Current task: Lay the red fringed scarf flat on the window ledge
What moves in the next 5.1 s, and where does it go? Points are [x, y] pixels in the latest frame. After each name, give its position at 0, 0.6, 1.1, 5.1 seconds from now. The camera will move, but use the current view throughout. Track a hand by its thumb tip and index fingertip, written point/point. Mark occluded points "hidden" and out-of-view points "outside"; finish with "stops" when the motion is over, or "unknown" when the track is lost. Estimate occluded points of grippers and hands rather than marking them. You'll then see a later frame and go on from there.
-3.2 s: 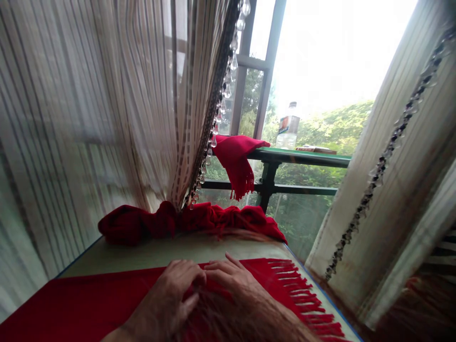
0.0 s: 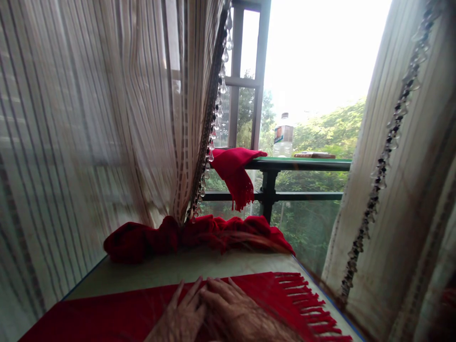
left hand: [203, 334]/[217, 297] [209, 333]/[215, 297] [206, 326]/[216, 292] outside/[217, 297]
right hand: outside/[200, 291] outside/[205, 282] [210, 329]/[207, 282] [272, 334]/[260, 289]

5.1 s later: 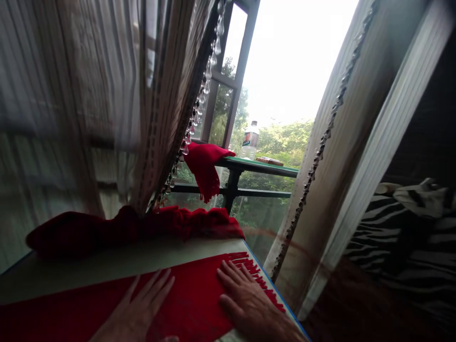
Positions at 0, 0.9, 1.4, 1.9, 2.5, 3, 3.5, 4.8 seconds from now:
left hand: [172, 340]/[176, 282] [163, 309]/[163, 273] [167, 311]/[162, 273] [167, 312]/[162, 273] [162, 314]/[171, 285] [167, 328]/[173, 286] [165, 326]/[173, 283] [150, 308]/[168, 296]
right hand: [220, 301]/[215, 270] [181, 286]/[178, 260] unknown

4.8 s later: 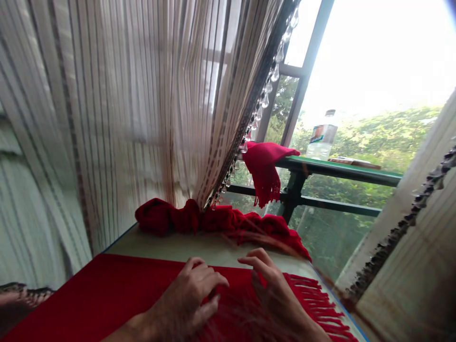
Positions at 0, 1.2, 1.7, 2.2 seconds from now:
left hand: [211, 296]/[228, 292] [211, 291]/[210, 270] [213, 294]/[212, 271] [221, 294]/[218, 268]

